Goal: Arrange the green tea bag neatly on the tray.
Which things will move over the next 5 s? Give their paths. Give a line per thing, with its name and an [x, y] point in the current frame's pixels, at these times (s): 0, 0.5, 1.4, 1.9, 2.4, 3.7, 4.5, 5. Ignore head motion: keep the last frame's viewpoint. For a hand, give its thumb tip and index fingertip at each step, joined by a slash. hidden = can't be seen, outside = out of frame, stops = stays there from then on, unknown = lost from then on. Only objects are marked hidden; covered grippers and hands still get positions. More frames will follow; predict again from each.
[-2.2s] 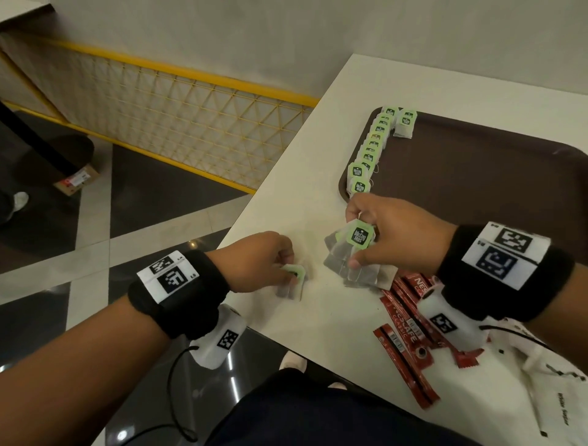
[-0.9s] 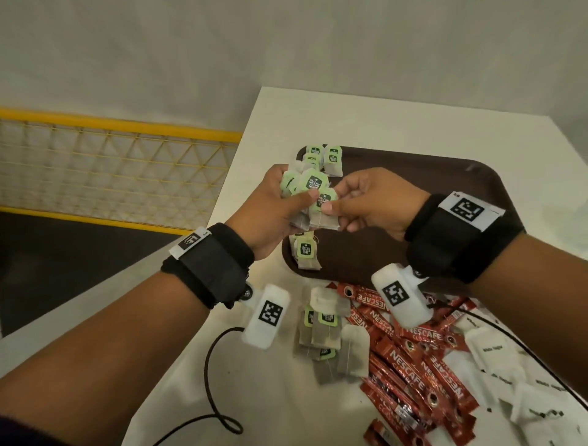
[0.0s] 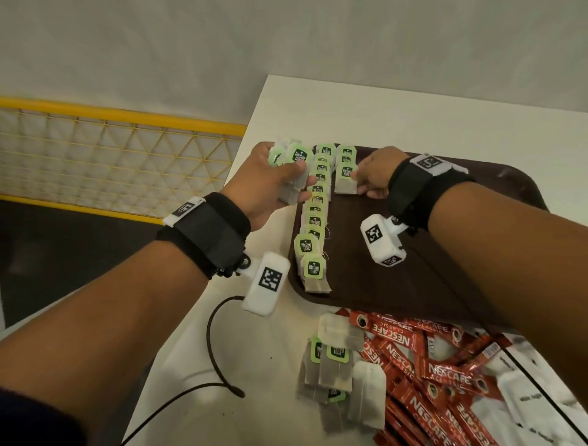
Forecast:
bunch of green-tagged tea bags: [292, 167] [296, 174] [288, 177] [297, 177] [303, 168] [299, 177] [292, 185] [305, 189]
green-tagged tea bag: hidden hidden hidden hidden [321, 171] [342, 198] [341, 206] [343, 213]
left hand: [305, 165]/[291, 150] [310, 163]/[296, 155] [292, 178]/[291, 158] [302, 184]/[298, 164] [319, 165]/[310, 154] [308, 175]/[298, 169] [296, 185]/[293, 178] [310, 195]/[307, 183]
right hand: [353, 174]/[355, 178] [348, 169]/[351, 180] [350, 180]/[353, 182] [347, 174]/[357, 188] [324, 180]/[330, 167] [333, 156]/[339, 174] [343, 200]/[345, 193] [330, 165]/[339, 175]

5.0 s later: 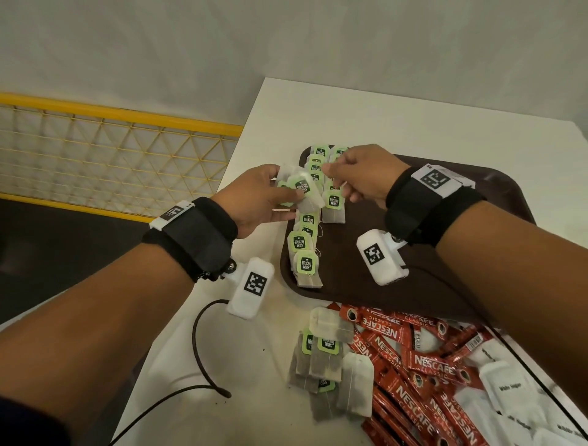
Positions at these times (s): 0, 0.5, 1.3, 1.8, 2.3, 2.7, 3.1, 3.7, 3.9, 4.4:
green-tagged tea bag: hidden [328, 182] [332, 215] [334, 223] [334, 223] hidden hidden hidden hidden hidden
green-tagged tea bag: hidden hidden hidden [310, 214] [323, 200] [333, 229] [331, 230] [332, 241] stops
left hand: [303, 193]/[301, 182] [316, 189]/[313, 175] [290, 199]/[289, 200] [301, 209]/[308, 199] [318, 190]/[314, 189] [307, 188]/[311, 183] [287, 216]/[293, 218] [332, 355]/[297, 334] [333, 374]/[309, 338] [321, 383]/[305, 360]
right hand: [322, 165]/[331, 175] [335, 184]/[333, 177] [342, 212]/[343, 205] [311, 192]/[314, 189] [328, 205]/[331, 193] [337, 230]/[341, 221] [333, 225]/[346, 227] [347, 389]/[349, 352] [346, 392]/[349, 351] [353, 375]/[352, 359]

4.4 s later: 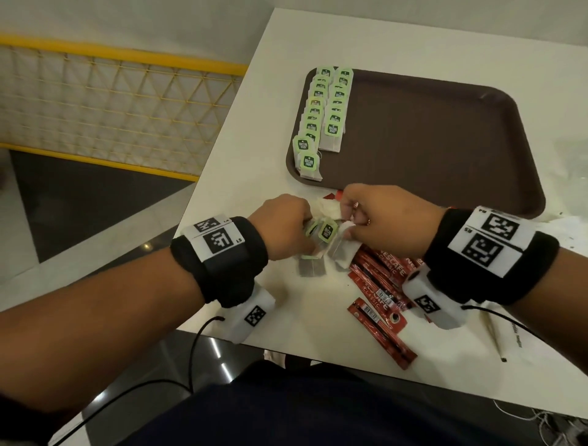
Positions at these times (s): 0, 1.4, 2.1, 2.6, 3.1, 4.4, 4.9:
bunch of green-tagged tea bags: [319, 237] [294, 110] [285, 121] [308, 121] [290, 135] [303, 138] hidden
green-tagged tea bag: [345, 245] [334, 111] [327, 140] [329, 147] hidden hidden hidden
green-tagged tea bag: hidden hidden hidden [323, 123] [331, 153] [330, 161] hidden
left hand: [318, 246]/[305, 232] [313, 110]/[309, 99] [287, 114]/[291, 112] [321, 127]/[315, 115] [294, 136]/[298, 131] [302, 135]/[302, 129] [326, 152]/[321, 136]
right hand: [342, 230]/[342, 218] [345, 111]/[347, 114] [336, 147]/[341, 148] [323, 115]/[328, 118] [335, 146]/[339, 143] [329, 151]/[338, 149] [331, 152]/[334, 148]

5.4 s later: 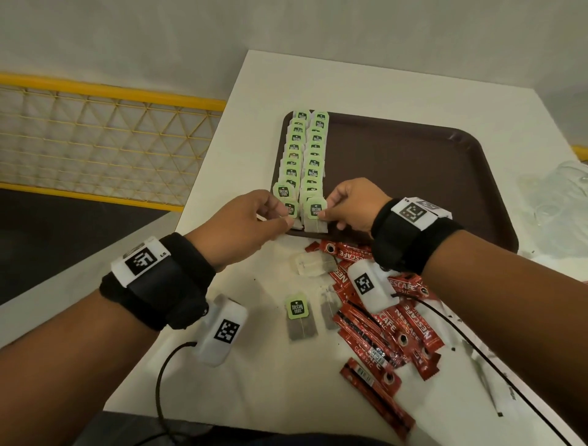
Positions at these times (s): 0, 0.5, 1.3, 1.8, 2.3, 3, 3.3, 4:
green-tagged tea bag: [314, 264] [314, 264] [314, 264] [329, 260] [324, 254] [325, 212] [310, 188] [312, 213]
green-tagged tea bag: [300, 316] [300, 316] [299, 314] hidden hidden [271, 213] [272, 182] [244, 178]
green-tagged tea bag: [330, 309] [330, 309] [330, 309] [330, 309] [325, 289] [299, 235] [293, 205] [270, 199]
left hand: [291, 214]/[286, 212] [295, 274]/[287, 267] [304, 310]/[301, 293] [313, 283]/[311, 286] [330, 301]/[319, 278] [280, 217]/[297, 222] [301, 174]/[296, 190] [257, 182]/[271, 185]
right hand: [316, 214]/[324, 212] [320, 226]/[326, 221] [320, 265]/[317, 254] [336, 258]/[334, 253] [335, 262]/[334, 259] [339, 222]/[336, 219] [320, 198]/[318, 195] [316, 218]/[322, 215]

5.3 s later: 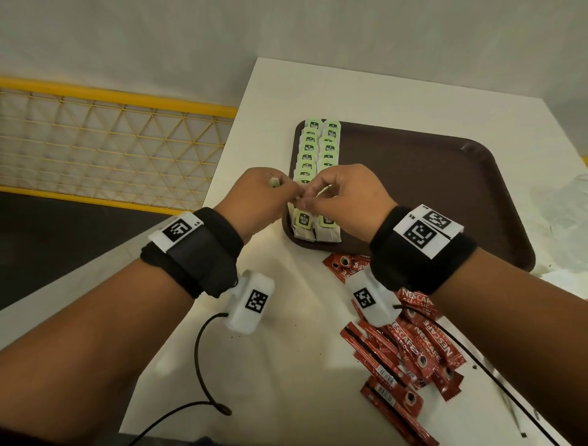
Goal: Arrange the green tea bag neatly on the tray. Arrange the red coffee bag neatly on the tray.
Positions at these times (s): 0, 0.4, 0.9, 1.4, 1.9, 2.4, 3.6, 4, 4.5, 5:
green-tagged tea bag: [275, 182] [274, 186] [272, 191] [271, 196] [284, 200] [310, 222] stops
green-tagged tea bag: [300, 200] [322, 204] [315, 218] [307, 223] [310, 230] hidden hidden hidden hidden hidden
bunch of red coffee sachets: [390, 352] [390, 352] [390, 352] [390, 352] [390, 352] [390, 352] [405, 366] [405, 351] [412, 347] [411, 342]
red Nescafe coffee sachet: hidden hidden hidden hidden hidden hidden hidden hidden [458, 370] [477, 362]
left hand: [299, 182]/[294, 200] [306, 212]/[297, 209] [304, 221]/[298, 208] [282, 203]/[280, 192] [299, 229]/[293, 195] [300, 219]/[301, 206] [398, 415]/[426, 329] [410, 380]/[412, 329] [401, 372]/[411, 343] [406, 360]/[419, 331]
right hand: [297, 199]/[307, 203] [320, 202]/[328, 198] [315, 218]/[323, 212] [307, 220]/[316, 207] [297, 207]/[287, 190] [312, 224]/[324, 222] [444, 382]/[440, 360] [442, 375]/[448, 368] [455, 371]/[447, 367] [486, 347]/[473, 353]

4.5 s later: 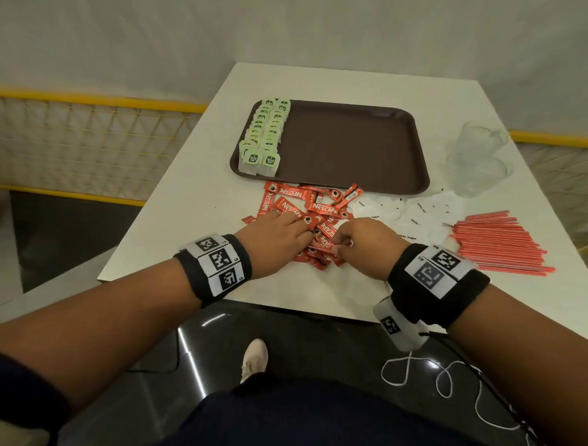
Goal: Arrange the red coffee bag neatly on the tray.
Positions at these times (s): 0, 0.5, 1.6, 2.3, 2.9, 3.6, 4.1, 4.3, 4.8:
bunch of red coffee sachets: [315, 239] [309, 230] [281, 111] [263, 81] [260, 88] [266, 96] [271, 94] [264, 94] [256, 99]
red Nescafe coffee sachet: [329, 234] [328, 213] [280, 110] [290, 82] [307, 106] [303, 98] stops
red Nescafe coffee sachet: hidden hidden hidden hidden hidden hidden [295, 89] [295, 82] [305, 96]
left hand: [301, 250]/[313, 235] [298, 235]/[314, 220] [287, 114]/[291, 121] [275, 71]/[274, 88] [264, 71]/[273, 85] [277, 87]/[277, 98] [287, 85]/[284, 89] [280, 74]/[279, 87] [271, 76]/[266, 89]
right hand: [336, 244]/[335, 247] [345, 213]/[346, 227] [297, 107]/[302, 109] [315, 89]/[314, 88] [324, 112]/[326, 113] [317, 84]/[319, 99] [302, 82]/[302, 84] [307, 80]/[310, 79] [320, 97]/[321, 96]

